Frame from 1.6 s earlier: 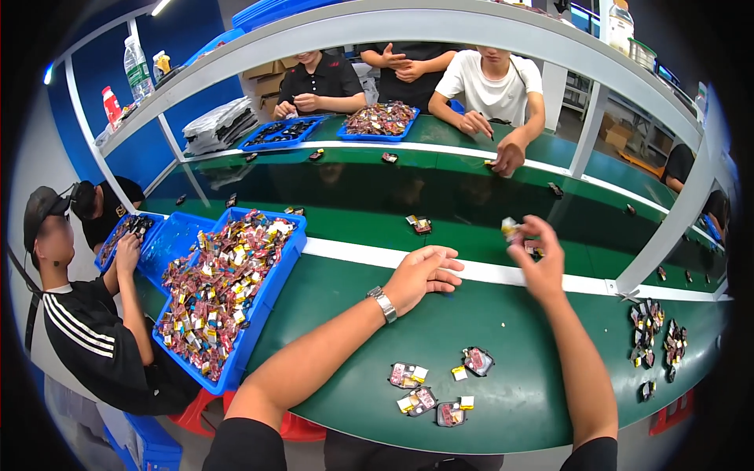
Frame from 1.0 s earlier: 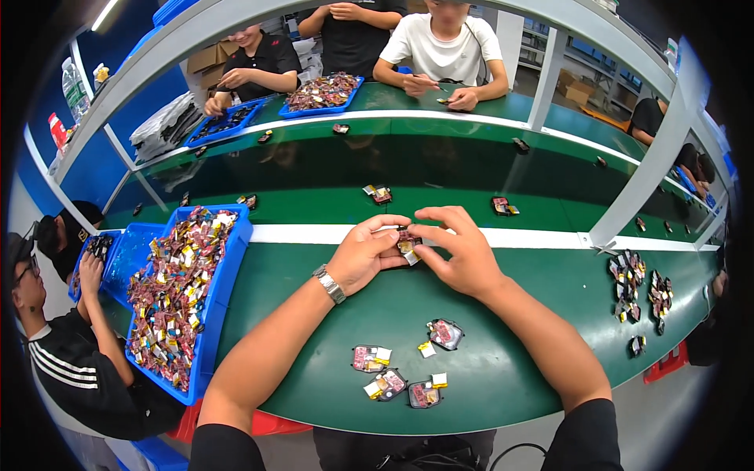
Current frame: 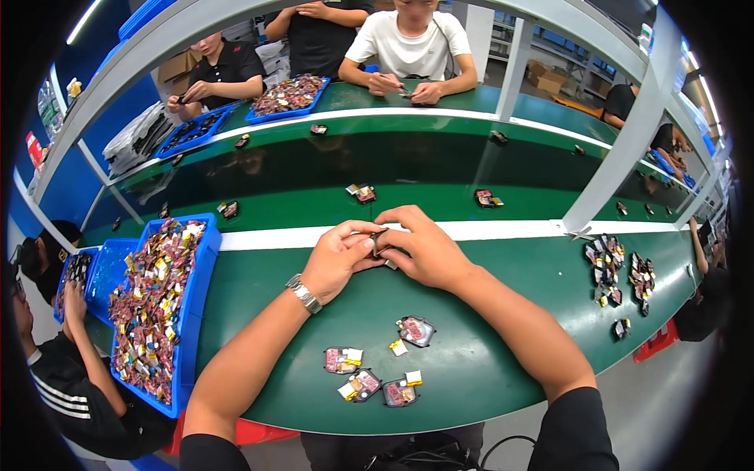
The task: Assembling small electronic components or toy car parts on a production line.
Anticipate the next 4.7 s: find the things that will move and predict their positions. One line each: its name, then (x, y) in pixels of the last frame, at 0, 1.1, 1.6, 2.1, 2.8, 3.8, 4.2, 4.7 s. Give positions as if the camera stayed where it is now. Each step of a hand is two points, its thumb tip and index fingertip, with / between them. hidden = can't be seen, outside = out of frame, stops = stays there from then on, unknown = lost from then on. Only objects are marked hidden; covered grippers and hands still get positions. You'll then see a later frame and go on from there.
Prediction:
black casing with red circuit board and battery: (381, 247) (395, 243) (396, 242) (394, 241) (376, 240) (386, 238) (376, 239) (379, 239)
right hand: (388, 255)/(388, 248) (383, 251)/(382, 245) (384, 251)/(382, 244) (380, 252)/(377, 243) (386, 260)/(376, 245) (383, 257)/(373, 243) (382, 241)/(383, 232) (384, 245)/(385, 238)

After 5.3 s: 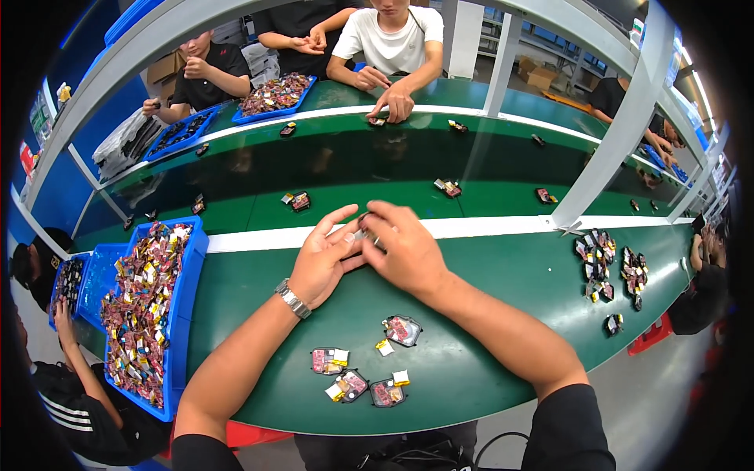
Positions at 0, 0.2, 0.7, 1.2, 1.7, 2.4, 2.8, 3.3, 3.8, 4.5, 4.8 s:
black casing with red circuit board and battery: (366, 230) (386, 223) (439, 207) (492, 192) stops
black casing with red circuit board and battery: (449, 187) (449, 187) (457, 186) (377, 238) (344, 249) (348, 254) (350, 258) (354, 261) (360, 257) stops
left hand: (352, 233)/(356, 210) (351, 235)/(356, 211) (352, 238)/(362, 222) (329, 227)/(354, 237) (343, 239)/(357, 225) (347, 245)/(354, 233) (352, 254)/(357, 237) (355, 264)/(358, 243) (348, 258)/(354, 242) stops
right hand: (370, 239)/(371, 221) (450, 184)/(453, 175) (454, 193)/(468, 184) (389, 255)/(384, 222) (363, 261)/(358, 231) (370, 261)/(361, 250) (367, 262)/(363, 256) (366, 271)/(364, 267) (363, 267)/(361, 260) stops

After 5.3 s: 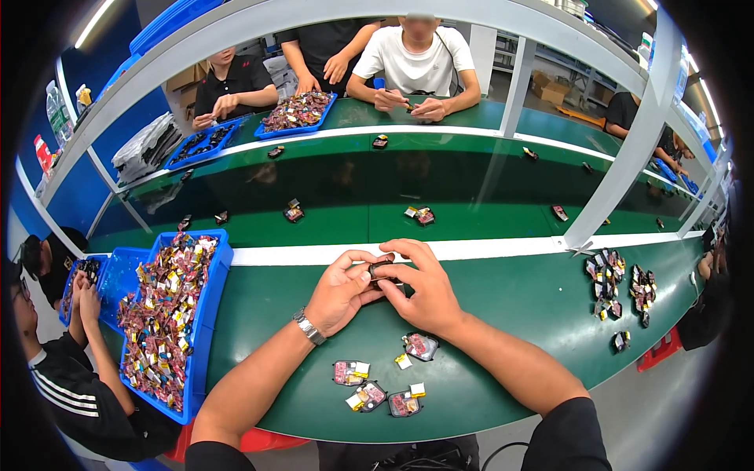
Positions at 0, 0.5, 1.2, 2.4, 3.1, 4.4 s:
black casing with red circuit board and battery: (381, 271) (376, 278) (383, 276) hidden (512, 219) (512, 219)
black casing with red circuit board and battery: (421, 215) (421, 215) (421, 215) (461, 214) (372, 280) (372, 276)
left hand: (369, 272)/(373, 259) (369, 273)/(371, 259) (369, 272)/(370, 258) (373, 276)/(377, 261) (363, 264)/(378, 257) (380, 287)/(388, 257)
right hand: (388, 283)/(382, 271) (387, 282)/(382, 272) (384, 277)/(382, 269) (461, 216)/(477, 198) (392, 287)/(378, 250) (388, 282)/(387, 276)

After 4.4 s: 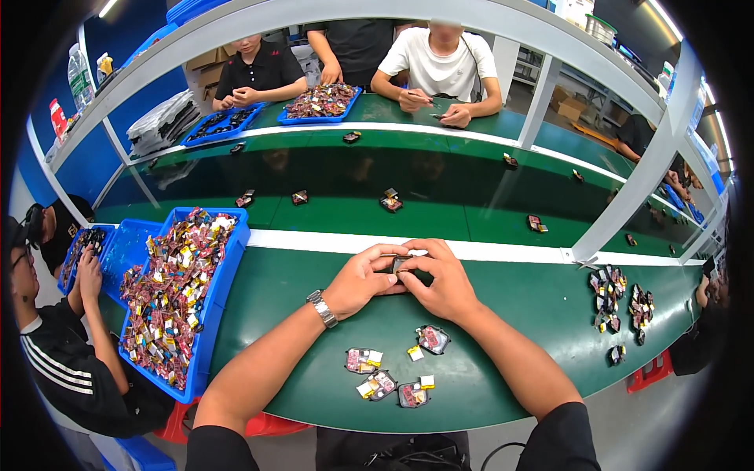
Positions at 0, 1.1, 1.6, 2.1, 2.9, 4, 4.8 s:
left hand: (397, 279)/(406, 252) (391, 267)/(401, 256) (388, 268)/(396, 253) (387, 271)/(398, 259) (391, 265)/(398, 251) (390, 265)/(397, 252) (388, 267)/(391, 259)

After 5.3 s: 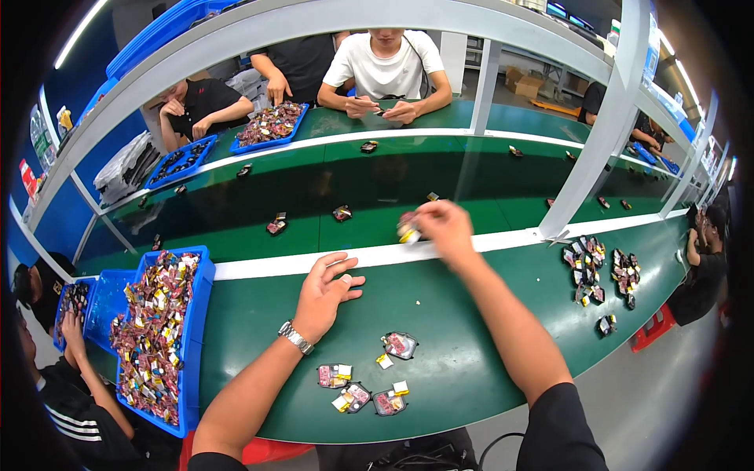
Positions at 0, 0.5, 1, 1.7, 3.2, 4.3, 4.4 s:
black casing with red circuit board and battery: (409, 227) (473, 217) (539, 207) stops
black casing with red circuit board and battery: (432, 198) (440, 202) (376, 253) (351, 286) (356, 286) stops
left hand: (348, 277)/(348, 257) (359, 287)/(365, 274) stops
right hand: (419, 221)/(421, 217) (453, 205)/(464, 189) (402, 263)/(395, 232) (365, 285)/(362, 268) (374, 293)/(372, 288) (367, 292)/(365, 287) (366, 293)/(365, 287)

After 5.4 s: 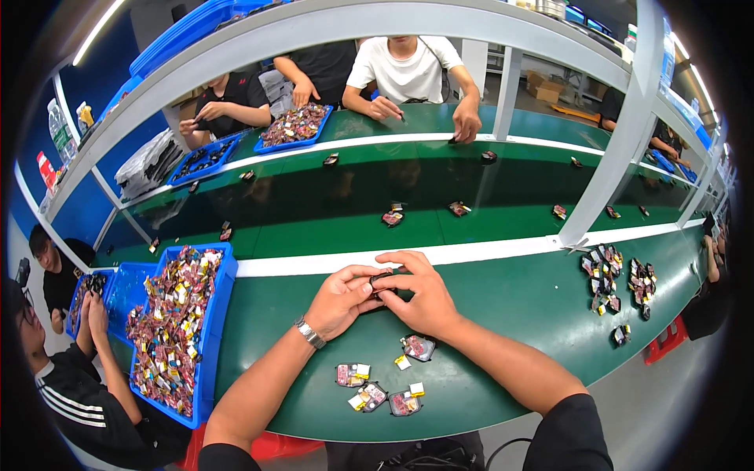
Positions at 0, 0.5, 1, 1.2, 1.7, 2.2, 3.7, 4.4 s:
black casing with red circuit board and battery: (383, 284) (368, 277) (368, 279) (369, 281) (374, 282) (358, 271) (359, 229) (359, 229)
black casing with red circuit board and battery: (458, 208) (458, 208) (458, 208) (458, 208) (458, 208) (458, 208) (379, 290) (380, 293)
left hand: (370, 283)/(378, 271) (369, 275)/(375, 262) (370, 275)/(377, 264) (373, 276)/(377, 263) (376, 279)/(379, 266) (344, 263)/(343, 254) (373, 284)/(381, 261) (381, 290)/(386, 271)
right hand: (386, 292)/(378, 284) (386, 282)/(381, 274) (388, 284)/(383, 273) (389, 283)/(383, 274) (390, 284)/(386, 277) (451, 227)/(451, 214) (393, 297)/(396, 284) (397, 292)/(392, 281)

